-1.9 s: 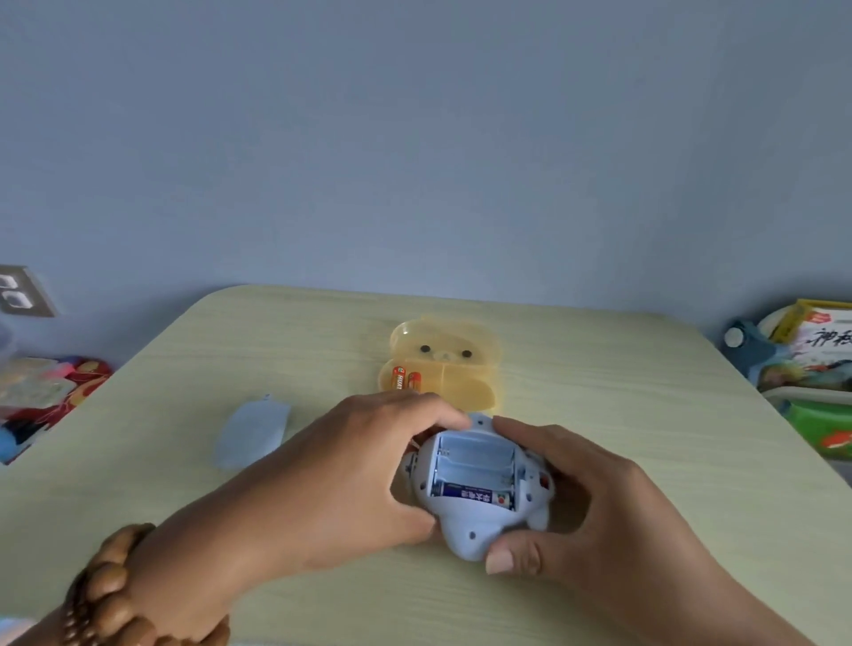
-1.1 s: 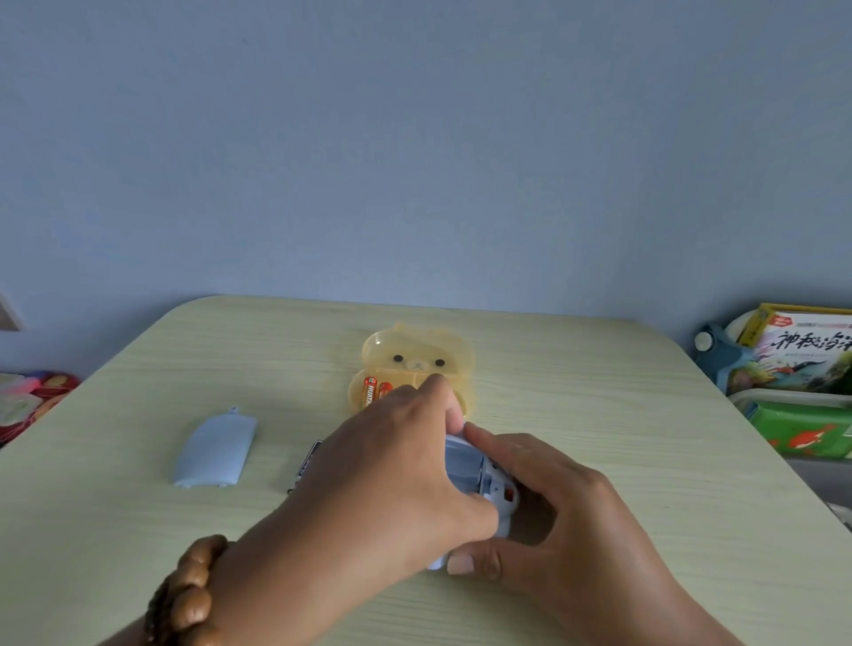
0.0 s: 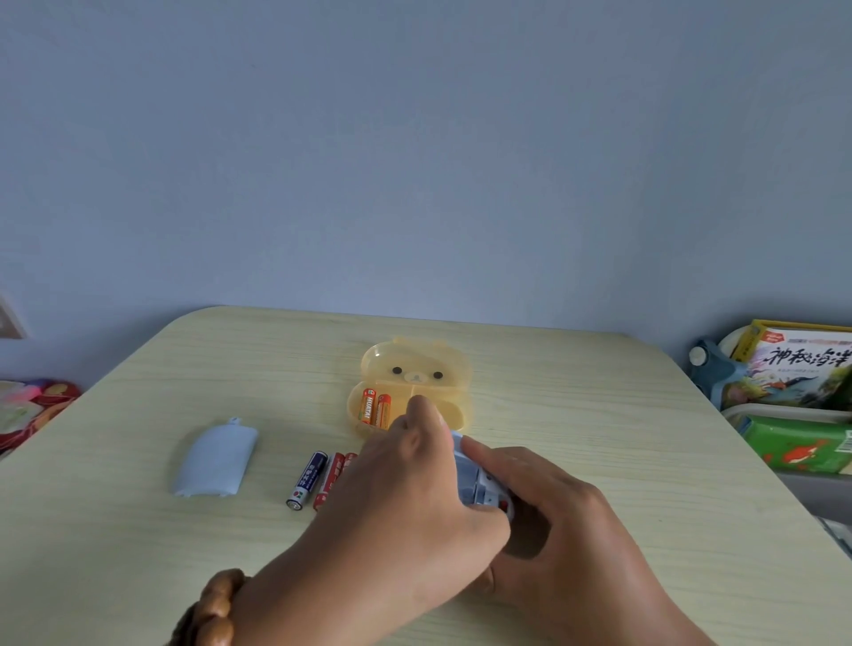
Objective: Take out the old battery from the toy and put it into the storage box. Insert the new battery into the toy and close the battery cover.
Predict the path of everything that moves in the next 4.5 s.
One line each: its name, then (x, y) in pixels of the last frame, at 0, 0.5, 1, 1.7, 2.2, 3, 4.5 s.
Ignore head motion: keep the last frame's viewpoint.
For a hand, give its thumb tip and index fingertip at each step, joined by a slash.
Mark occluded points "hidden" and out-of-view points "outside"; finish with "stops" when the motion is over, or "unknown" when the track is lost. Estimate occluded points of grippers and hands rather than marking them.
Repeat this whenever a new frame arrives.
light blue airplane toy: (477, 487) (463, 499) (445, 499) (445, 498) (444, 499) (445, 502) (453, 517)
dark blue battery: hidden (442, 517) (422, 460) (401, 402) (390, 414) stops
dark blue battery: (306, 481) (306, 481) (306, 481) (306, 481) (306, 481) (388, 444) (460, 476)
left hand: (488, 485)/(460, 435) (492, 522)/(465, 491) (405, 364)/(400, 356) (410, 424)/(411, 385) (319, 487)/(331, 426) (389, 480)/(414, 437) (441, 481)/(443, 486)
right hand: (462, 572)/(454, 446) (449, 577)/(457, 444) (442, 595)/(450, 456) (437, 594)/(445, 451) (442, 599)/(449, 452) (442, 604)/(448, 454) (446, 588)/(448, 459)

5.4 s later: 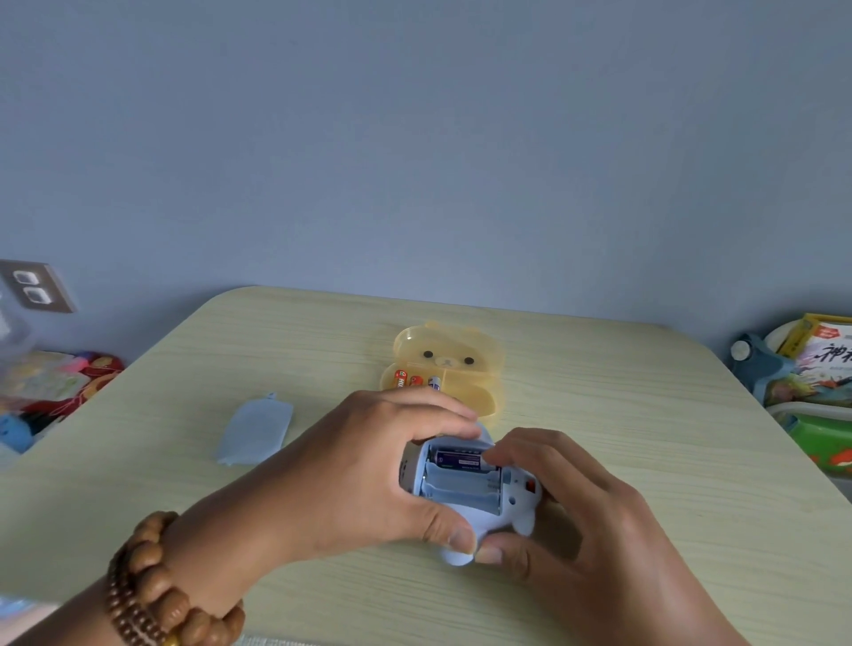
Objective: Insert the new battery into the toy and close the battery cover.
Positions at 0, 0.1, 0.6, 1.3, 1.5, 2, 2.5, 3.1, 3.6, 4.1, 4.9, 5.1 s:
red battery: (381, 451) (381, 451) (381, 451) (381, 451) hidden hidden hidden hidden hidden hidden (372, 442) (401, 411)
left hand: (486, 549)/(496, 425) (486, 544)/(497, 424) (447, 534)/(453, 369) (402, 434)/(395, 421) (484, 411)/(460, 429) (490, 412)/(489, 416) (467, 457)/(470, 441) (455, 473)/(462, 457) (465, 471)/(459, 470) (466, 475)/(448, 431) (389, 471)/(403, 435) (405, 445)/(417, 404)
right hand: (472, 549)/(484, 462) (466, 551)/(482, 463) (499, 523)/(492, 451) (501, 519)/(496, 442) (499, 515)/(493, 441) (496, 512)/(494, 439) (497, 514)/(494, 439) (503, 515)/(494, 442) (497, 515)/(491, 439) (498, 522)/(493, 444) stops

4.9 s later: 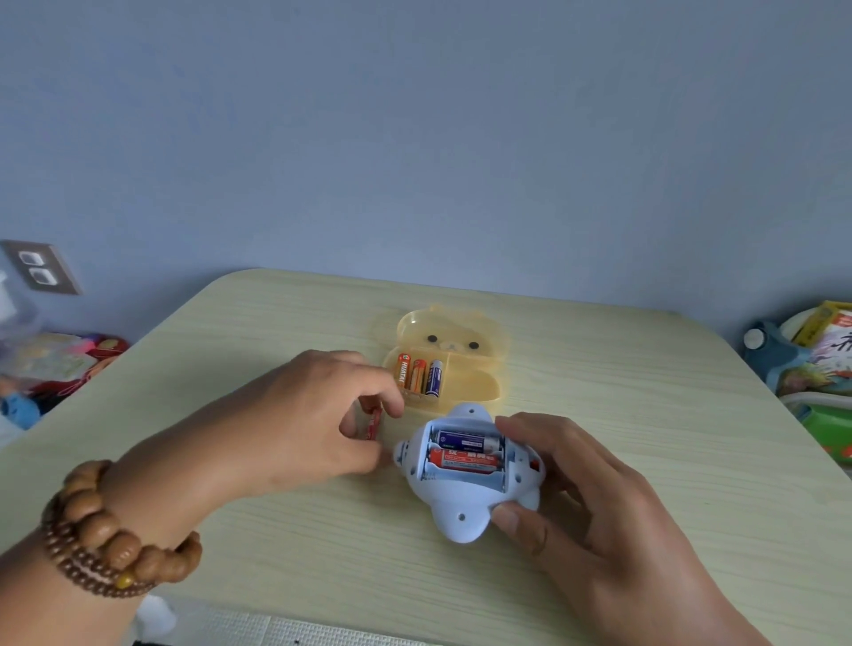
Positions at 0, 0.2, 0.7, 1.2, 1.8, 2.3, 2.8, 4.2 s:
light blue airplane toy: (469, 469) (468, 469) (473, 477) (478, 483) (483, 479) (496, 467) (472, 472) (461, 479)
light blue battery cover: (250, 408) (250, 408) (250, 408) (250, 408) (250, 408) (250, 408) (250, 408) (274, 406)
red battery: (374, 424) (403, 392) (474, 411) (480, 454) (462, 473) (459, 478) stops
left hand: (391, 454)/(405, 417) (407, 427)/(420, 386) (479, 428)/(491, 394) (478, 463)/(499, 440) (498, 494)/(510, 472) (498, 485)/(478, 487) (497, 552)/(496, 411) (321, 418)/(288, 380)
right hand: (499, 511)/(498, 430) (497, 508)/(497, 429) (498, 507)/(497, 427) (497, 508)/(494, 429) (493, 502)/(494, 423) (493, 505)/(497, 426) (507, 494)/(499, 427) (468, 533)/(484, 420)

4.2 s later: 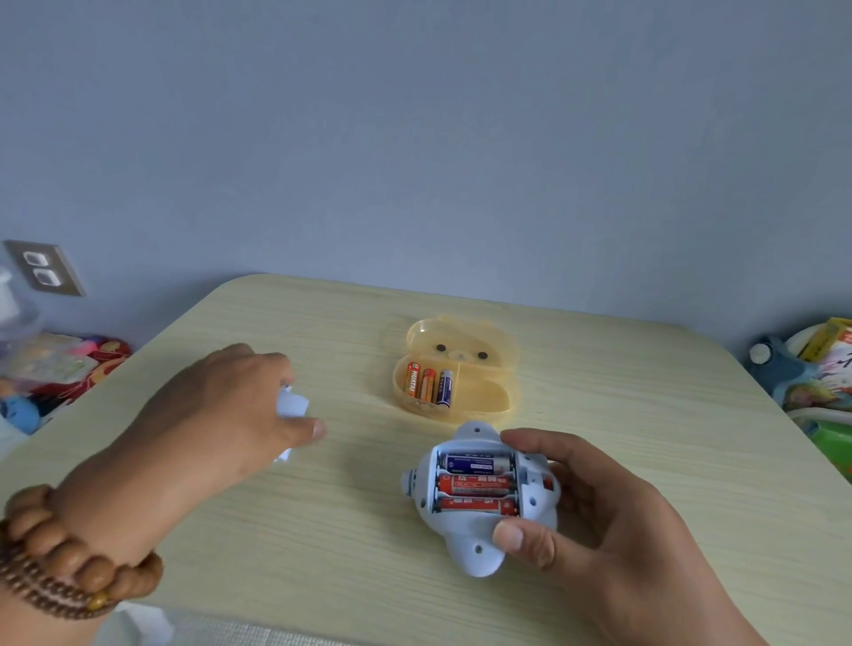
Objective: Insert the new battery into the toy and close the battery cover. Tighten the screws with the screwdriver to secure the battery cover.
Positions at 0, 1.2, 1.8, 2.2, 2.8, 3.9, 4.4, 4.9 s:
light blue airplane toy: (481, 494) (495, 502) stops
light blue battery cover: (288, 416) (488, 442) (483, 459) (482, 471) (474, 479) (488, 486) stops
left hand: (333, 427)/(299, 388) (511, 493)/(520, 400) (501, 522)/(526, 416) (490, 532)/(525, 410) (511, 545)/(520, 431) (516, 544)/(528, 431) (504, 550)/(487, 457) (521, 544)/(536, 433)
right hand: (491, 551)/(501, 433) (500, 548)/(509, 437) (491, 546)/(505, 437) (489, 556)/(506, 442) (492, 559)/(502, 448) (529, 461)/(503, 450) (534, 468)/(507, 444) (528, 454)/(509, 444)

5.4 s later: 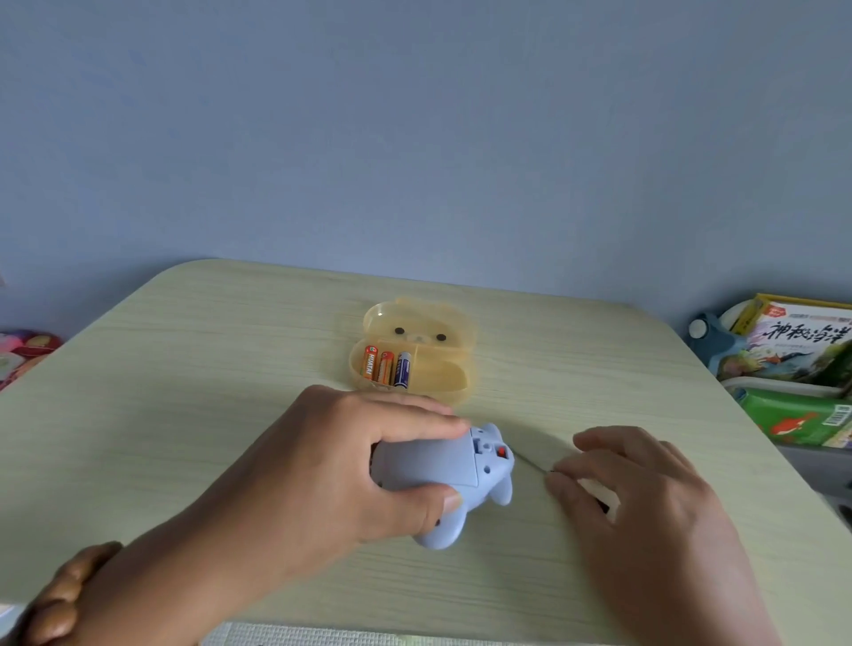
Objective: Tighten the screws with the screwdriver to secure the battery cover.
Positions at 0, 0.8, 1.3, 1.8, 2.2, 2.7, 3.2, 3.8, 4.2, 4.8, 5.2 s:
light blue airplane toy: (443, 477) (445, 484) (456, 496) (457, 490) (457, 487) stops
light blue battery cover: (429, 462) (434, 470) (448, 483) (449, 478) (445, 477) (445, 472) stops
black-handled screwdriver: (575, 489) (562, 439) (518, 426) (523, 430) (523, 440) (519, 439) (516, 437) (533, 423) (524, 440) (540, 405) (598, 432)
left hand: (460, 512)/(481, 414) (470, 505)/(497, 407) (478, 519)/(510, 420) (476, 514)/(509, 414) (481, 524)/(513, 428) (479, 525)/(511, 426) (477, 515)/(506, 421) (474, 513)/(514, 422) (480, 513)/(515, 415) (472, 509)/(506, 421) (470, 518)/(495, 429)
right hand: (549, 497)/(554, 490) (561, 433)/(545, 443) (484, 372)/(483, 378) (485, 381)/(459, 366) (483, 389)/(455, 345) (478, 394)/(443, 358) (476, 402)/(433, 343) (507, 425)/(436, 366) (507, 434)/(452, 388) (535, 420)/(493, 394) (570, 430)/(563, 410)

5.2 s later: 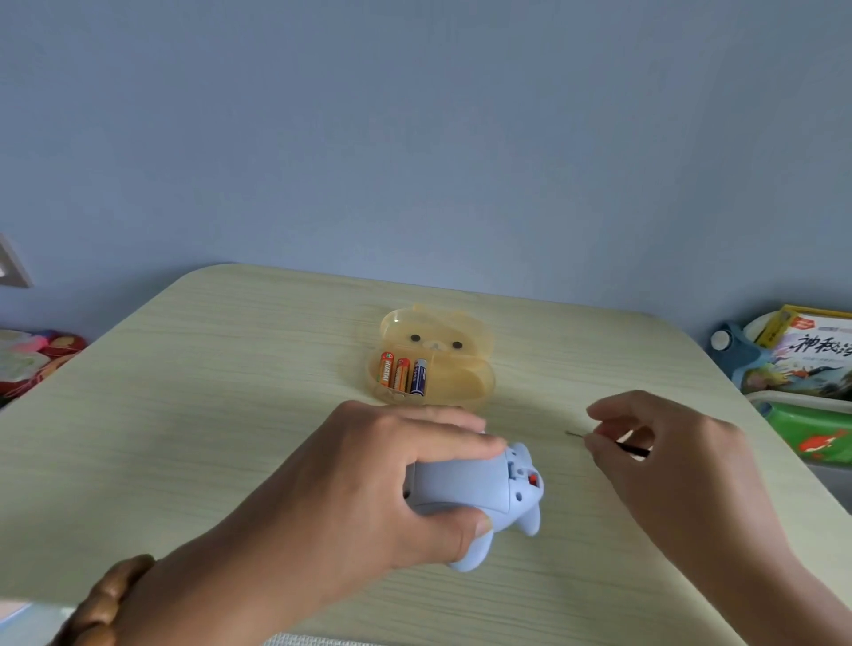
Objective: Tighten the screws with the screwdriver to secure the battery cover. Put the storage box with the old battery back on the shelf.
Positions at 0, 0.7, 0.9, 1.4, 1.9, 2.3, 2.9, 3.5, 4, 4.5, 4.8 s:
light blue airplane toy: (474, 495) (460, 471) (469, 430) (405, 268) (371, 273) (372, 281) stops
light blue battery cover: (461, 482) (450, 455) hidden hidden hidden hidden hidden hidden hidden hidden hidden
dark blue battery: (418, 377) (418, 377) (418, 377) (418, 377) (418, 377) (418, 377) (418, 377) (424, 524) stops
black-handled screwdriver: (620, 446) (599, 440) (594, 439) (579, 435) (579, 435) (579, 435) (579, 435) (579, 435) (579, 435) (579, 435) hidden
yellow bear storage box: (433, 358) (433, 358) (433, 358) (433, 358) (433, 358) (433, 358) (433, 358) (445, 484) (435, 514) stops
left hand: (490, 532)/(516, 441) (500, 514)/(491, 386) (502, 524)/(492, 360) (398, 320)/(418, 230) (356, 288)/(357, 254) (355, 289)/(361, 259) (388, 428)/(392, 393) (378, 578)/(369, 560) (375, 602)/(390, 403) (410, 578)/(418, 453) (410, 584)/(420, 445)
right hand: (590, 443)/(583, 422) (512, 513)/(499, 437) (541, 392)/(512, 443) (431, 303)/(442, 266) (380, 283)/(399, 268) (381, 290)/(408, 269) (459, 317)/(449, 318) (490, 409)/(469, 386) (484, 549)/(463, 521) (463, 575)/(457, 431) (438, 573)/(435, 433)

